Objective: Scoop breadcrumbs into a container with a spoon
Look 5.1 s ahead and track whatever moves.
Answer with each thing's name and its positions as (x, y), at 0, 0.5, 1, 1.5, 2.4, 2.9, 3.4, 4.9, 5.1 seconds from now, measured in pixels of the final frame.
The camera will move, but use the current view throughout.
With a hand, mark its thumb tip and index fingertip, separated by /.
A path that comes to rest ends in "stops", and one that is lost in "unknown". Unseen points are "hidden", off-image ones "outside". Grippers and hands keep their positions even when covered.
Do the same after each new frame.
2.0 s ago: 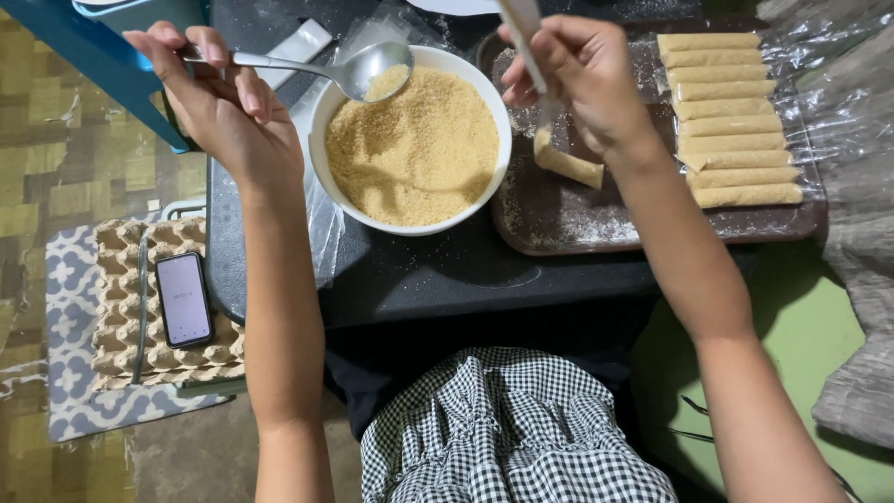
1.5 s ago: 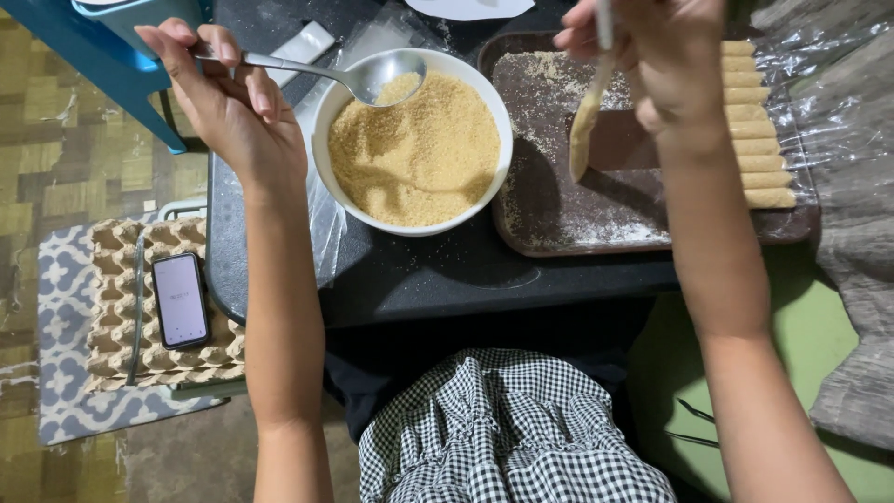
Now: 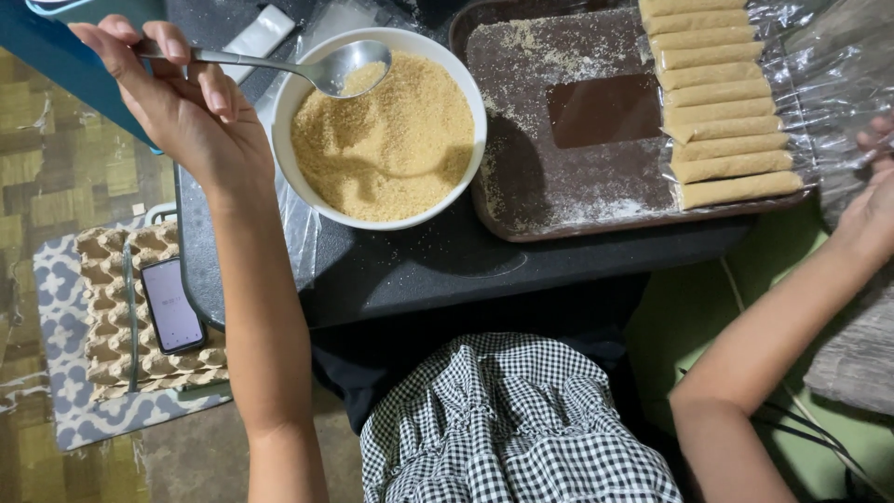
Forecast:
metal spoon: (284, 66) (283, 65) (280, 64) (271, 88) (311, 118) stops
white paper funnel: hidden hidden (847, 76) (515, 1) (491, 18) (548, 121) (366, 202) (395, 11) (367, 17)
narrow clear plastic bag: hidden hidden hidden hidden hidden (279, 224) (379, 336) (546, 199) (544, 199)
left hand: (101, 58)/(145, 46) (103, 58)/(147, 46) (93, 49)/(146, 44) (170, 51)/(223, 59) (312, 211)/(271, 178) (272, 248)/(275, 255) (372, 399)/(377, 396) outside outside

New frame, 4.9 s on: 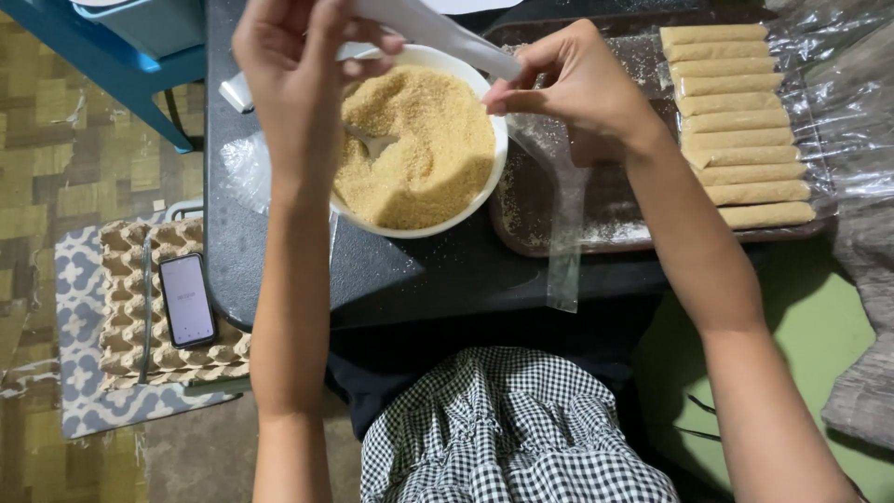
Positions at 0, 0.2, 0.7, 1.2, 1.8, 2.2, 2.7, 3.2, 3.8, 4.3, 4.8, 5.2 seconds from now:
metal spoon: (351, 131) (351, 131) (351, 131) (351, 131) (351, 131) (351, 131) (351, 131) (351, 131) (317, 106) (322, 98) (333, 93) (342, 68)
white paper funnel: (433, 31) (406, 35) (388, 37) (384, 40) (390, 54) (385, 65) (395, 59) (404, 64) (446, 39) (446, 43) (431, 66) (460, 104)
narrow clear plastic bag: (567, 217) (566, 217) (572, 210) (557, 207) (556, 213) (557, 212) (581, 212) (592, 205) (579, 144) (588, 162) (595, 161) (597, 163)
left hand: outside (319, 2)/outside (334, 13)/(334, 11) (346, 29)/(349, 22) (365, 43)/(374, 24) (354, 44)/(374, 35) (378, 49)/(384, 56) (393, 50)/(402, 77) (234, 14)/(232, 8) (240, 17)/(268, 29) (208, 20)/outside (204, 29)/outside
right hand: (490, 109)/(490, 98) (486, 110)/(493, 102) (491, 110)/(491, 92) (488, 105)/(482, 86) (481, 134)/(476, 110) (479, 137)/(469, 111) (476, 126)/(472, 119) (475, 102)/(470, 103) (501, 82)/(496, 100) (503, 80)/(479, 93) (493, 103)/(485, 119) (493, 123)/(494, 141)

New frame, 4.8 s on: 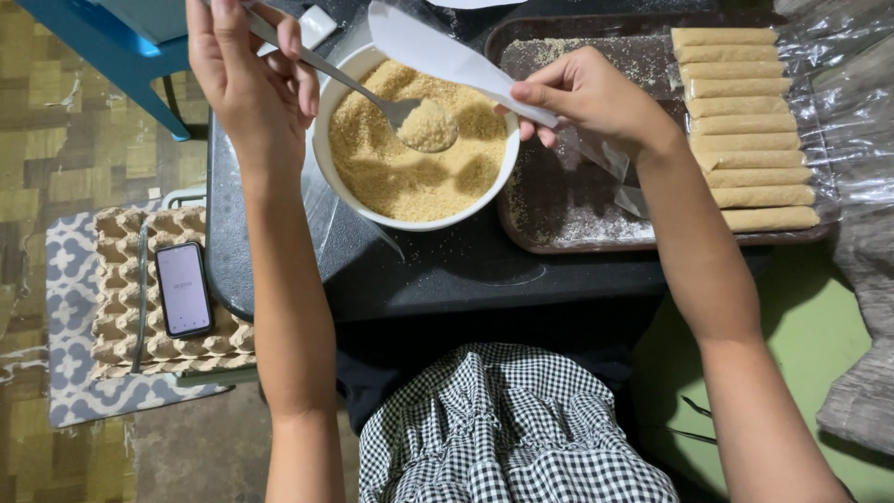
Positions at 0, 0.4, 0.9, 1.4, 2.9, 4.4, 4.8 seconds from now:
metal spoon: (349, 84) (360, 59) (373, 52) (354, 46) (348, 62) (374, 52) (355, 47)
white paper funnel: (447, 60) (475, 100) (478, 102) (475, 98) (529, 38) (445, 81) (437, 86)
narrow clear plastic bag: (609, 162) (611, 164) (611, 165) (611, 167) (590, 158) (585, 170) (585, 169)
left hand: (225, 4)/outside (220, 13)/outside (242, 25)/(274, 16) (214, 32)/(251, 16) (196, 19)/(234, 15) (226, 55)/(271, 40) (180, 70)/(230, 55)
right hand: (509, 100)/(499, 116) (508, 121)/(508, 138) (511, 122)/(508, 139) (510, 120)/(511, 142) (548, 55)/(514, 64) (498, 138)/(485, 100) (501, 109)/(485, 102)

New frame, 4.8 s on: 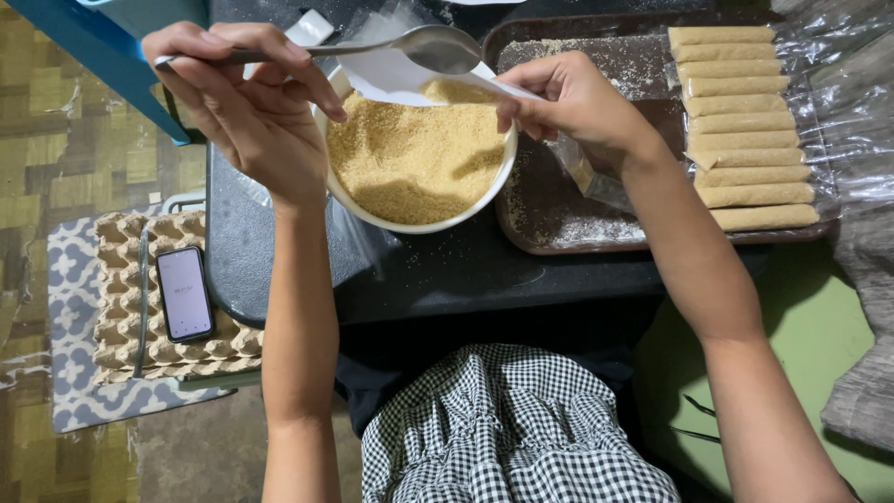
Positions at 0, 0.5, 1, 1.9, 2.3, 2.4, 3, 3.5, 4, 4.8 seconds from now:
metal spoon: (349, 49) (317, 41) (324, 50) (330, 59) (328, 62) (327, 63) (352, 74) (383, 117) (364, 101) (369, 69)
white paper funnel: (433, 87) (472, 41) (539, 31) (629, 17) outside outside (462, 40) (440, 82) (439, 96) (442, 106)
narrow clear plastic bag: (581, 168) (577, 163) (567, 149) (558, 120) (641, 131) (645, 135) (585, 165) stops
left hand: (176, 74)/(226, 59) (140, 65)/(179, 43) (151, 49)/(189, 30) (161, 39)/(202, 29) (161, 35)/(198, 27) (159, 37)/(200, 28) (257, 38)/(291, 36) (319, 36)/(347, 55) (269, 17)/(304, 24) (232, 55)/(275, 45)
right hand: (496, 109)/(481, 102) (523, 64)/(497, 74) (558, 43)/(515, 25) outside outside outside (526, 71)/(524, 91) (494, 113)/(497, 133) (492, 123)/(491, 139) (498, 126)/(490, 144)

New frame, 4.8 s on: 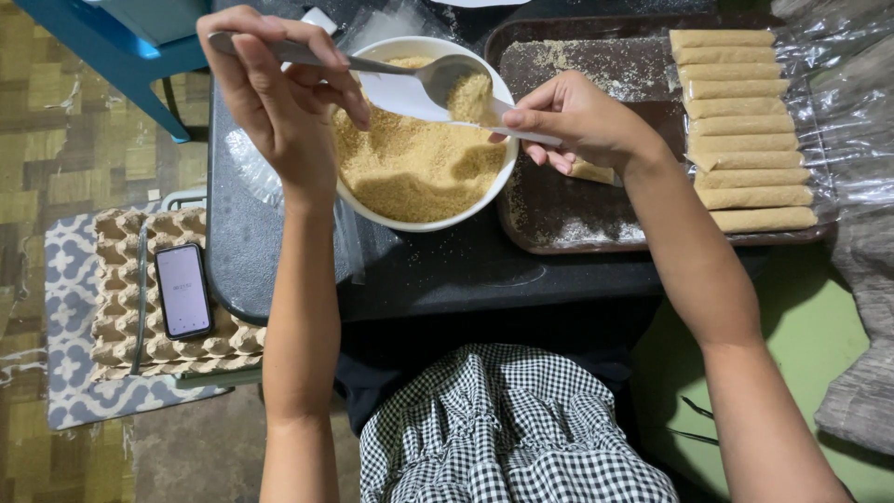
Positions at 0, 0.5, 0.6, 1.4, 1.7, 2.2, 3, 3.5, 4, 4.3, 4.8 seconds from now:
metal spoon: (377, 66) (324, 50) (308, 42) (263, 20) (297, 38) (345, 66) (363, 100) (323, 111) (364, 105) (348, 91) (361, 66)
white paper funnel: (447, 105) (452, 92) (452, 89) (530, 37) (542, 38) (648, 17) (695, 26) (442, 66) (444, 76) (441, 86) (467, 106)
narrow clear plastic bag: (587, 170) (588, 169) (586, 169) (581, 164) (577, 162) (602, 126) (658, 142) (582, 180) stops
left hand: (242, 49)/(284, 40) (155, 66)/(206, 50) (142, 71)/(192, 51) (123, 68)/(140, 34) (138, 50)/(173, 21) (216, 26)/(253, 19) (275, 35)/(312, 35) (223, 22)/(269, 36) (264, 10)/(301, 29) (204, 17)/(255, 21) (211, 41)/(252, 34)
right hand: (502, 125)/(494, 143) (507, 120)/(495, 137) (509, 117)/(498, 136) (562, 63)/(519, 77) (563, 54)/(527, 74) outside outside (498, 102)/(494, 121) (498, 113)/(490, 127) (495, 118)/(492, 134) (501, 126)/(499, 148)

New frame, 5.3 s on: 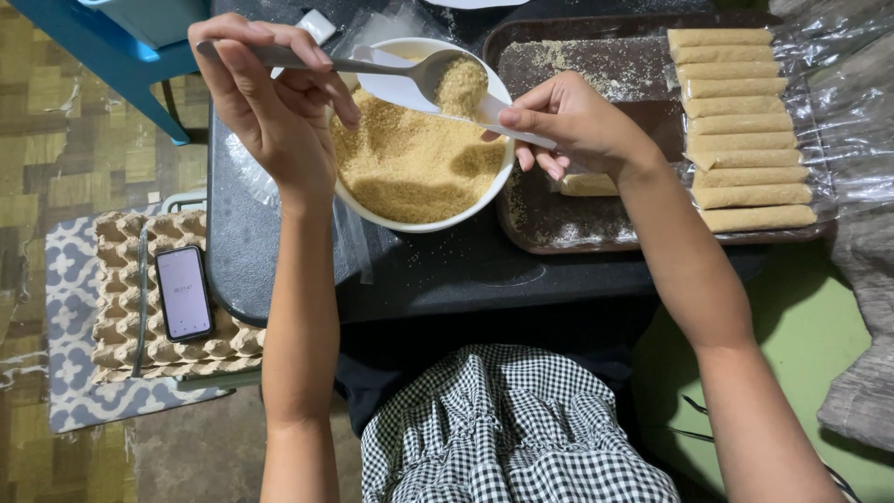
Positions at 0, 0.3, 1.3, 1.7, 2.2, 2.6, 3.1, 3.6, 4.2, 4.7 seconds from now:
metal spoon: (370, 67) (361, 63) (262, 26) (240, 22) (248, 28) (248, 34) (258, 36) (269, 39) (319, 76) (354, 111)
white paper funnel: (461, 106) (454, 95) (457, 63) (482, 41) (487, 39) (511, 39) (526, 39) (650, 19) (761, 8) (437, 46)
narrow clear plastic bag: (581, 183) (581, 183) (581, 181) (581, 177) (582, 177) (579, 174) (577, 170) (612, 130) (659, 138) (587, 177)
left hand: (226, 54)/(272, 47) (207, 56)/(253, 44) (107, 80)/(137, 52) (111, 82)/(124, 48) (115, 76)/(133, 46) (119, 75)/(135, 46) (122, 73)/(138, 45) (123, 71)/(143, 45) (178, 45)/(216, 27) (256, 39)/(294, 41)
right hand: (501, 123)/(484, 140) (502, 123)/(486, 138) (515, 103)/(497, 119) (534, 85)/(501, 100) (540, 82)/(500, 95) (548, 76)/(505, 88) (550, 69)/(511, 83) outside outside (502, 85)/(493, 102)

